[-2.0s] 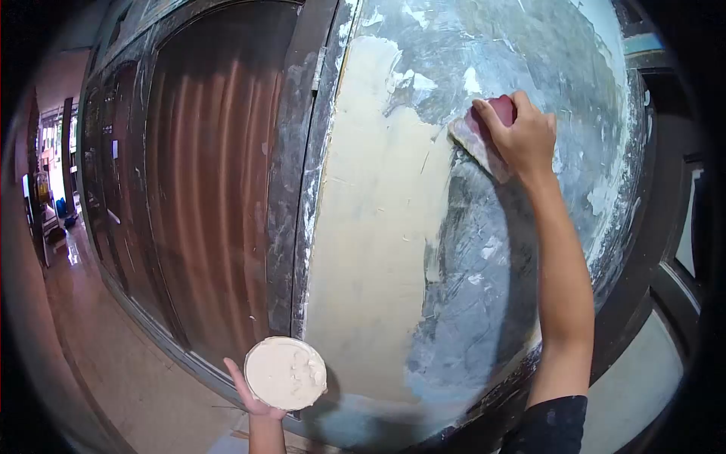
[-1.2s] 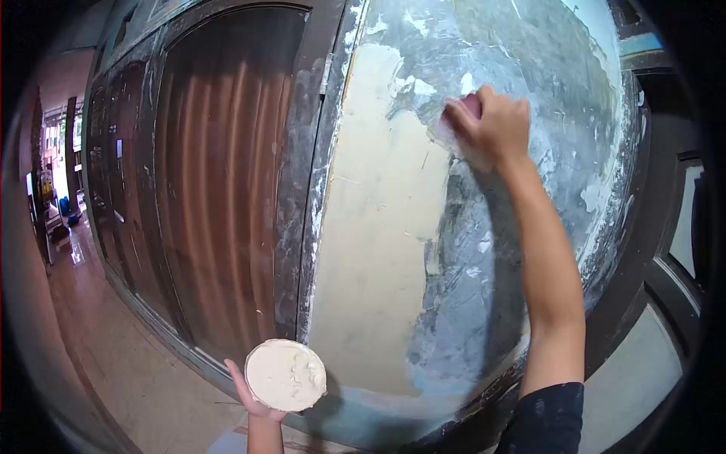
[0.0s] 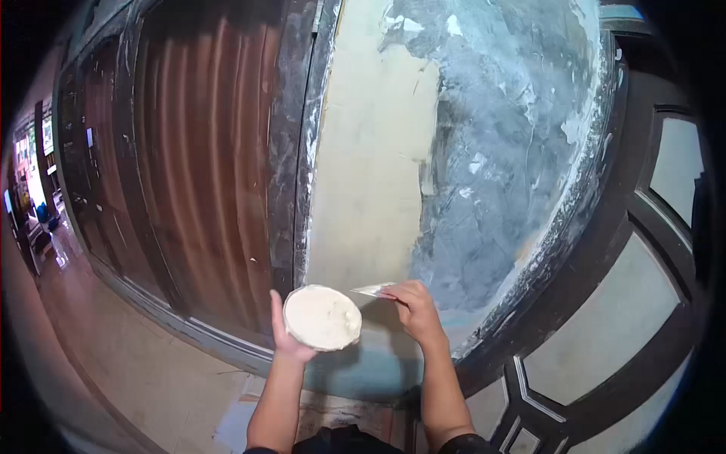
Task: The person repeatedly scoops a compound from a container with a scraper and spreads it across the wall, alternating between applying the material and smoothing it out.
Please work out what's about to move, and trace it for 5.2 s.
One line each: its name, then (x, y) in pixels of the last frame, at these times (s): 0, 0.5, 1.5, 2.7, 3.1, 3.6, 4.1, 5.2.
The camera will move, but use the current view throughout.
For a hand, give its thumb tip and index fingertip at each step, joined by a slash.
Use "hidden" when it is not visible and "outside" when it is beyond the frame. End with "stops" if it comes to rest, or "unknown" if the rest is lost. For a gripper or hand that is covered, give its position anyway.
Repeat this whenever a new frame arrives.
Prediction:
round tub of cream wall putty: (322, 318) (341, 314) (365, 330) (311, 362) (306, 357) (312, 354) (312, 356) (301, 361)
red plastic scraper: (377, 292) (382, 299) (408, 305) (419, 318) (413, 318) (410, 306) (415, 287) (411, 292)
left hand: (271, 292)/(323, 288) (296, 282)/(351, 285) (309, 301)/(369, 296) (252, 362)/(293, 335) (248, 354)/(288, 330) (254, 347)/(298, 326) (256, 350)/(299, 329) (246, 359)/(287, 337)
right hand: (395, 298)/(387, 290) (402, 322)/(384, 310) (425, 318)/(415, 308) (427, 315)/(429, 315) (418, 316)/(420, 317) (417, 307)/(418, 307) (424, 293)/(423, 293) (417, 295)/(418, 294)

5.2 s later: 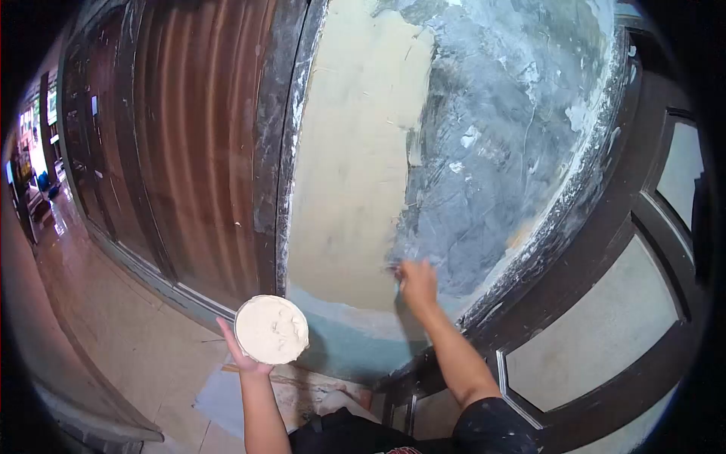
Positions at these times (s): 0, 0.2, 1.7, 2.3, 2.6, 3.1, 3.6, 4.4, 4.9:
round tub of cream wall putty: (271, 329) (273, 330) (287, 331) (313, 304) (318, 299) (323, 299) (299, 318) (290, 322) (292, 327)
red plastic scraper: (394, 269) (401, 264) (386, 287) (380, 278) (381, 286) (370, 297) (409, 297) (402, 299) (404, 288)
left hand: (217, 321)/(260, 302) (216, 322)/(256, 301) (231, 318)/(278, 302) (251, 280)/(317, 267) (255, 273)/(322, 263) (267, 273)/(328, 267) (241, 304)/(293, 289) (232, 309)/(281, 293) (236, 313)/(284, 298)
right hand: (399, 273)/(401, 272) (409, 268)/(410, 266) (395, 283)/(394, 282) (400, 304)/(384, 292) (398, 319)/(383, 304) (393, 324)/(376, 310) (420, 296)/(421, 291) (412, 298)/(413, 298) (407, 291)/(410, 289)

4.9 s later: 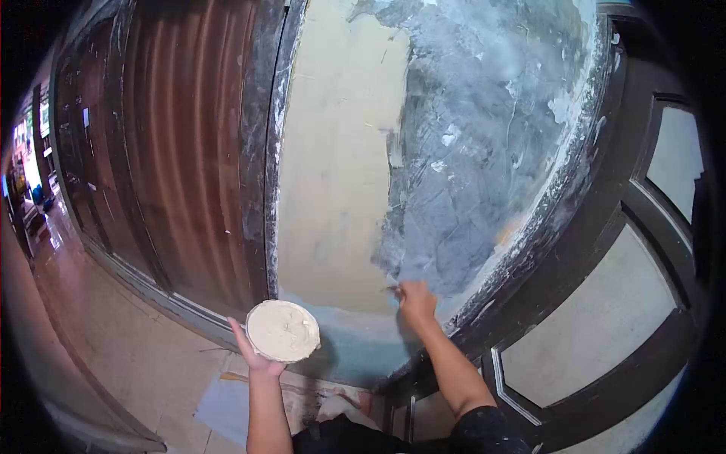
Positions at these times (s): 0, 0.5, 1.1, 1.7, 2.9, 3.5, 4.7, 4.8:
round tub of cream wall putty: (282, 331) (281, 331) (289, 333) (314, 313) (322, 326) (305, 330) stops
red plastic scraper: (394, 289) (397, 270) (389, 314) (377, 302) (405, 290) (402, 299) (403, 272) (408, 277)
left hand: (227, 320)/(274, 303) (227, 321)/(274, 305) (234, 319)/(280, 304) (254, 291)/(315, 281) (268, 303)/(320, 296) (247, 311)/(299, 301) stops
right hand: (397, 292)/(400, 290) (405, 276)/(407, 275) (396, 310)/(397, 309) (393, 323)/(379, 315) (417, 298)/(413, 292) (407, 299)/(408, 299) (412, 282)/(411, 279) (417, 280)/(417, 279)

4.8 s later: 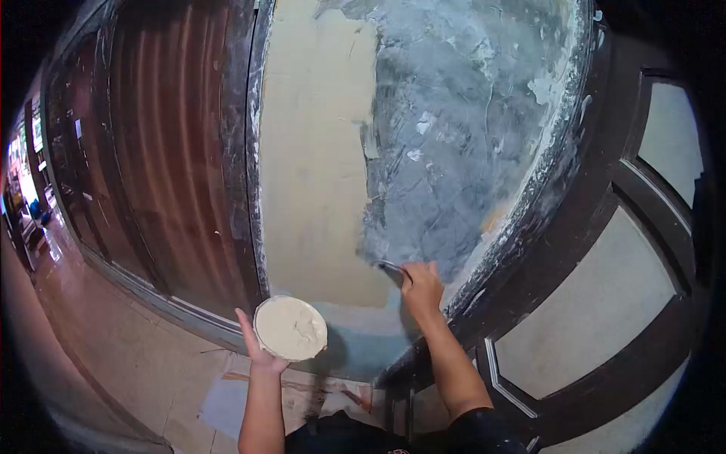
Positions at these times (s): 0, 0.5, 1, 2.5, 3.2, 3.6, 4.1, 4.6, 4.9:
round tub of cream wall putty: (290, 328) (294, 328) (307, 315) (312, 311) (288, 305) (289, 310) (288, 312) (294, 317) (296, 318)
red plastic scraper: (392, 269) (386, 297) (372, 278) (384, 256) (378, 258) (379, 251) (377, 280) (379, 294) (384, 293)
left hand: (234, 310)/(284, 298) (238, 311)/(287, 299) (245, 295)/(301, 281) (254, 289)/(308, 278) (233, 289)/(282, 276) (235, 293)/(284, 282) (232, 295)/(281, 283) (239, 298)/(288, 286) (240, 299)/(290, 286)
right hand: (402, 272)/(402, 270) (393, 295)/(391, 293) (384, 294)/(374, 286) (402, 268)/(396, 262) (386, 260)/(387, 257) (390, 253)/(391, 251) (385, 283)/(385, 280) (384, 297)/(383, 296) (395, 289)/(394, 285)

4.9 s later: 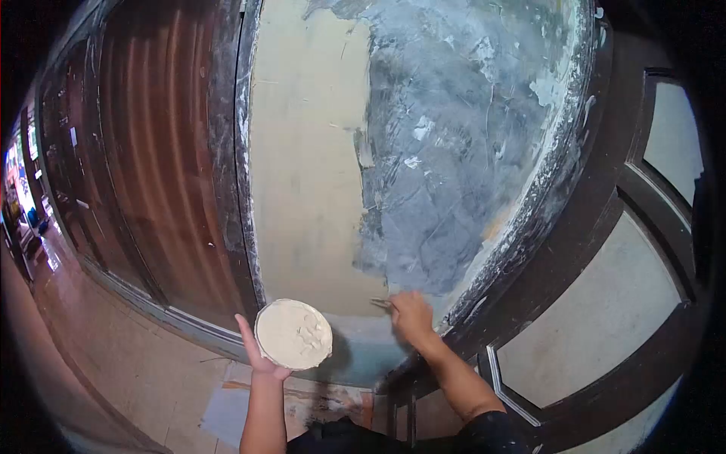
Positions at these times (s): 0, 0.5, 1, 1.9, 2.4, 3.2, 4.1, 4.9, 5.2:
round tub of cream wall putty: (293, 334) (302, 334) (311, 329) (304, 328) (286, 319) (273, 325) (267, 336) (309, 342) (305, 328)
red plastic scraper: (382, 304) (377, 293) (366, 311) (373, 273) (361, 262) (359, 278) (361, 255) (371, 323) (364, 303)
left hand: (235, 315)/(285, 302) (242, 315)/(295, 300) (253, 305)/(313, 296) (246, 306)/(300, 294) (228, 302)/(281, 288) (218, 309)/(266, 295) (211, 322)/(258, 305) (252, 323)/(305, 310) (247, 311)/(300, 296)
right hand: (394, 300)/(393, 296) (393, 308)/(382, 301) (378, 339)/(365, 329) (387, 274)/(388, 270) (367, 265)/(370, 262) (364, 279)/(366, 278) (371, 256)/(372, 253) (370, 305)/(367, 305) (383, 302)/(377, 297)

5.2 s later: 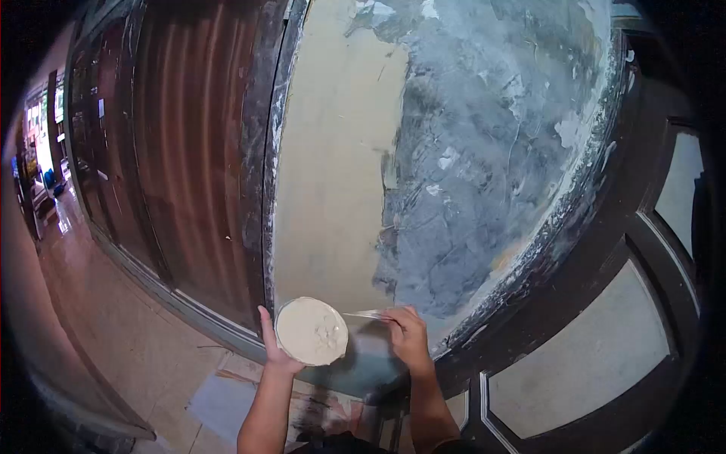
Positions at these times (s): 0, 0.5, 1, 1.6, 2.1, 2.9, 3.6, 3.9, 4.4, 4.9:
round tub of cream wall putty: (311, 331) (302, 321) (291, 309) (286, 323) (294, 336) (236, 330) (233, 328) (226, 329) stops
red plastic scraper: (370, 316) (375, 305) (352, 300) (333, 313) (326, 313) (315, 268) (312, 289) (320, 282) (321, 292) (316, 267)
right hand: (388, 317)/(383, 312) (388, 326)/(376, 318) (361, 327)/(347, 317) (340, 339)/(326, 327) (346, 328)/(336, 316) (322, 269)/(325, 266) (321, 291)/(321, 287) (336, 281)/(337, 277) (329, 293)/(329, 290) (328, 271)/(328, 266)

